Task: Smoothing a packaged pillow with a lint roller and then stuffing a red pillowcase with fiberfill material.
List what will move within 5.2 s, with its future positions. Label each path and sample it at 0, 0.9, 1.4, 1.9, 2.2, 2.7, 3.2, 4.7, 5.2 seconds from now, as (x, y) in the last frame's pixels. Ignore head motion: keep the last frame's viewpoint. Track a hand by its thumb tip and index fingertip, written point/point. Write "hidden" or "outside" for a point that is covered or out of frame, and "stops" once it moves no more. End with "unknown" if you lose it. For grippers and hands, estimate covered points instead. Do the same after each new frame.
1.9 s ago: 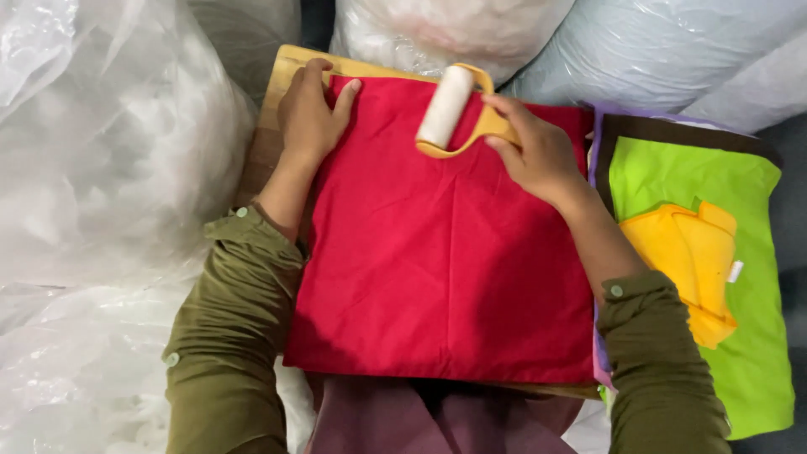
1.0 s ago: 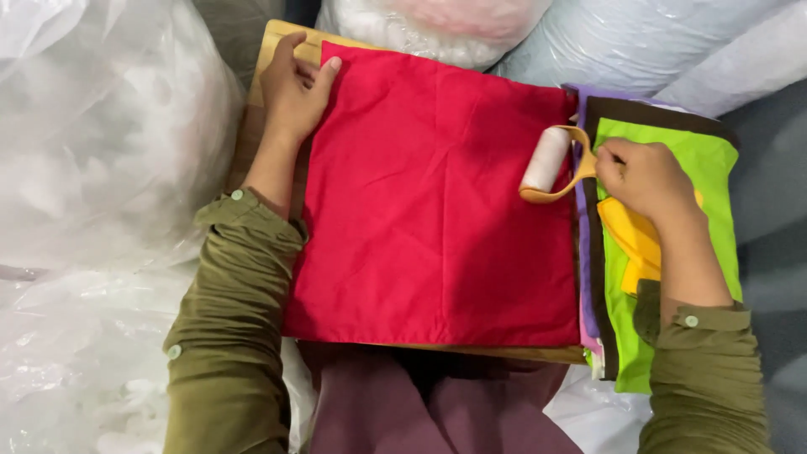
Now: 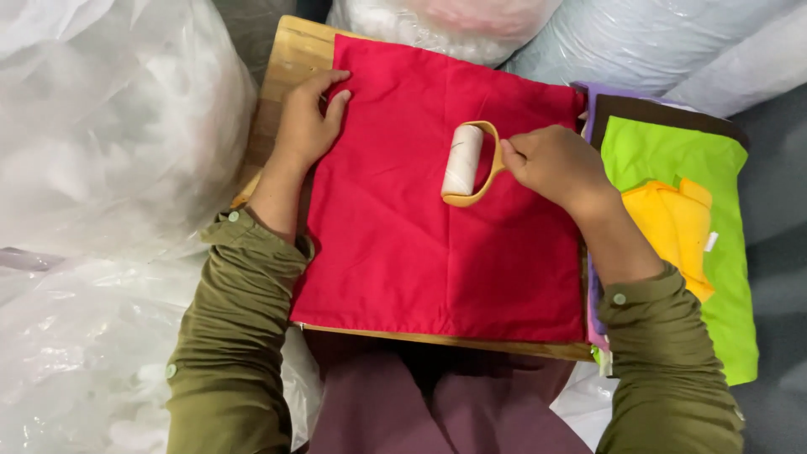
lint roller with orange handle: (477, 163) (484, 162) (540, 232) (392, 160) (511, 218) (465, 254) (377, 233) (498, 162) (461, 111)
right hand: (508, 146)/(526, 169) (510, 145)/(532, 177) (567, 219)/(583, 241) (419, 149)/(432, 158) (545, 215)/(556, 232) (499, 256)/(508, 265) (405, 224)/(422, 234) (521, 173)/(499, 161) (476, 141)/(462, 120)

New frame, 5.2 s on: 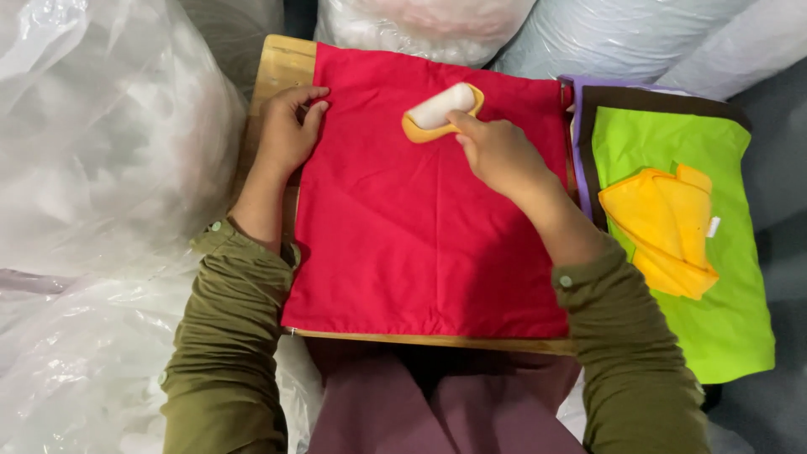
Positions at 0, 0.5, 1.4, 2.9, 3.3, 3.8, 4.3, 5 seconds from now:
red pillowcase: (434, 195) (434, 195) (434, 195) (434, 195) (434, 195) (434, 195) (438, 200) (472, 28)
lint roller with orange handle: (445, 112) (551, 253) (506, 184) (517, 145) (471, 82) (553, 172) (522, 108) (769, 84)
right hand: (462, 140)/(447, 121) (579, 272)/(553, 255) (528, 207)/(512, 187) (537, 161)/(519, 148) (486, 104)/(472, 87) (580, 197)/(578, 159) (544, 138)/(556, 134) outside

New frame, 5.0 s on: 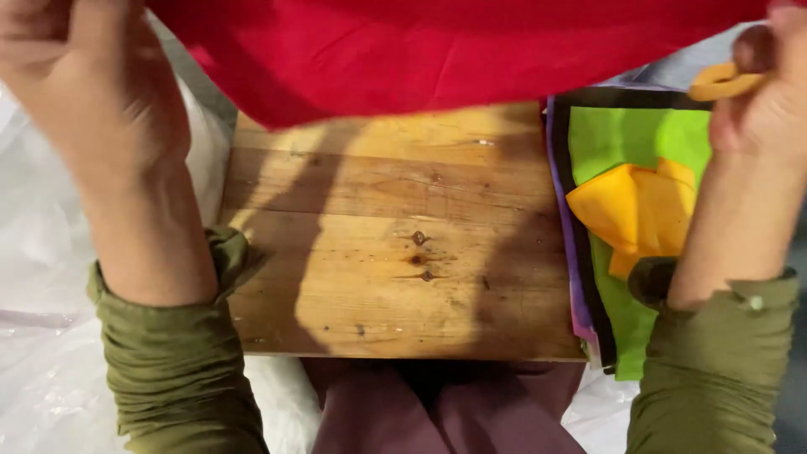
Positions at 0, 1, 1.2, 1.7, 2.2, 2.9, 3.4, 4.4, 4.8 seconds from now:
red pillowcase: (435, 50) (419, 202) (407, 203) (406, 205) (408, 209) stops
lint roller with orange handle: (729, 81) (469, 136) (379, 107) (487, 143) (404, 158) (520, 207) (385, 226) (408, 235) (350, 235)
right hand: (768, 26)/(779, 53) (488, 121)/(507, 143) (399, 88)/(426, 108) (501, 113)/(532, 140) (420, 131)/(447, 148) (545, 187)/(568, 214) (405, 207)/(432, 219) (426, 218)/(450, 231) (365, 216)/(392, 228)

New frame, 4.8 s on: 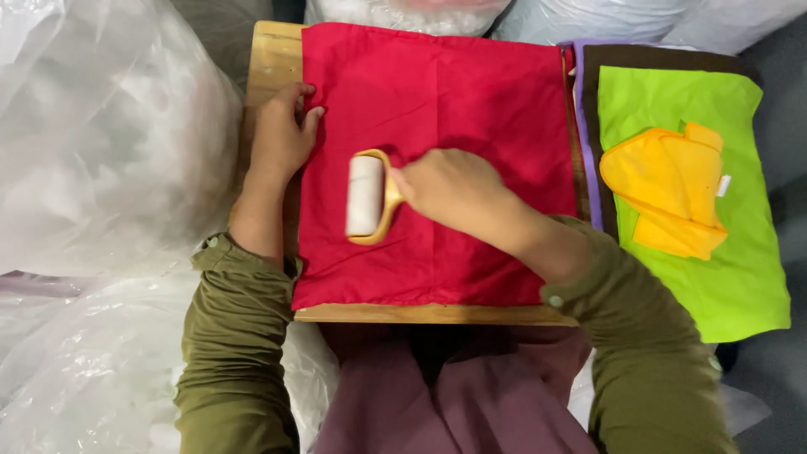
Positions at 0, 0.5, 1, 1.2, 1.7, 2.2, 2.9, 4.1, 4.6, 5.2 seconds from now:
red pillowcase: (436, 173) (436, 170) (437, 168) (436, 170) (439, 166) (444, 183) (426, 180) (437, 201) (464, 177) (433, 191)
lint roller with orange handle: (376, 197) (593, 236) (408, 99) (400, 96) (593, 224) (639, 118) (652, 109) stops
left hand: (318, 109)/(314, 92) (318, 109)/(310, 87) (321, 112)/(305, 82) (320, 110)/(306, 80) (321, 112)/(306, 78) (341, 143)/(352, 77) (359, 122)/(362, 109) (431, 156)/(439, 135) (436, 174)/(479, 121) (475, 183)/(481, 138)
right hand: (393, 176)/(419, 189) (631, 226)/(649, 253) (440, 76)/(454, 108) (434, 75)/(450, 109) (641, 212)/(647, 233) (669, 114)/(690, 113) (507, 78)/(528, 22) (469, 154)/(465, 148) (575, 67)/(551, 70) (470, 171)/(463, 169)

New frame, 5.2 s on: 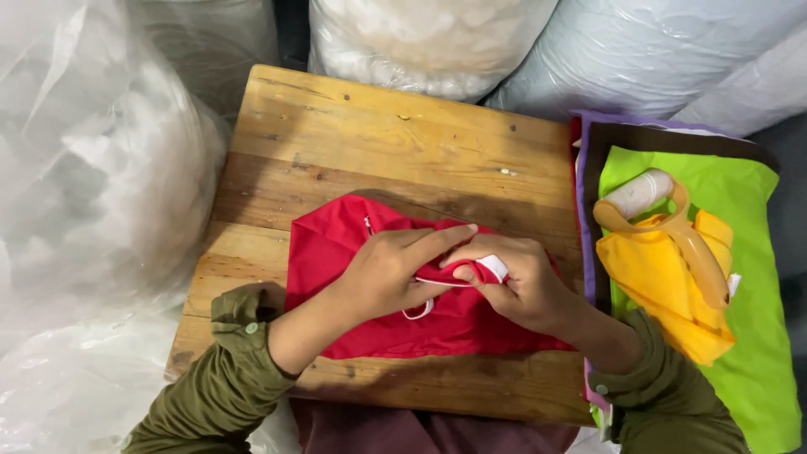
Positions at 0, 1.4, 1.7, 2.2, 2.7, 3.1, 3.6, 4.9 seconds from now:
red pillowcase: (410, 284) (454, 212) (469, 202) (436, 197) (473, 180) (426, 184) (467, 190) (448, 166)
left hand: (458, 278)/(469, 231) (322, 156)/(343, 146) (360, 218)/(375, 196) (312, 139)/(337, 147) (388, 263)/(390, 224) (300, 127)/(324, 135) (373, 192)/(363, 205) (361, 178)/(363, 149)
right hand: (452, 268)/(445, 263) (548, 178)/(546, 160) (588, 137)/(589, 125) (546, 161)/(527, 147) (595, 142)/(588, 128) (522, 247)/(503, 191) (563, 156)/(556, 139) (559, 143)/(551, 130)

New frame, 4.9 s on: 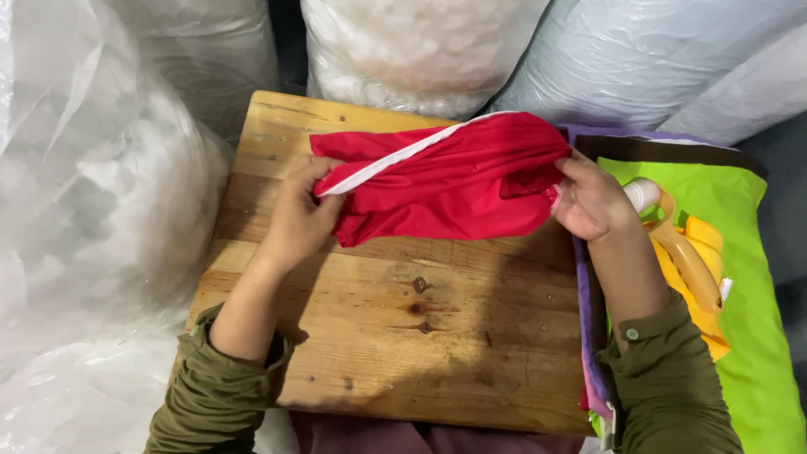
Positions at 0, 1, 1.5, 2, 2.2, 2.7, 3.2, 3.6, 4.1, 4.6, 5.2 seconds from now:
red pillowcase: (441, 180) (442, 210) (447, 216) (446, 218) (441, 219) (434, 243) (431, 240) (431, 255) (421, 250) (426, 239) (430, 242)
left hand: (358, 193)/(359, 166) (309, 182)/(307, 159) (329, 192)/(350, 166) (362, 220)/(357, 162) (344, 195)/(348, 183) (329, 222)/(379, 200) (432, 255)/(442, 243) (393, 307)/(384, 244) (378, 284)/(369, 218) (375, 237)/(381, 240) (364, 240)/(368, 241)
right hand: (549, 156)/(541, 144) (552, 198)/(530, 194) (544, 196)/(549, 220) (536, 191)/(518, 185) (533, 189)/(523, 183) (478, 245)/(475, 223) (457, 275)/(449, 225) (446, 300)/(457, 226) (476, 292)/(453, 227) (462, 268)/(457, 242) (460, 264)/(462, 240)

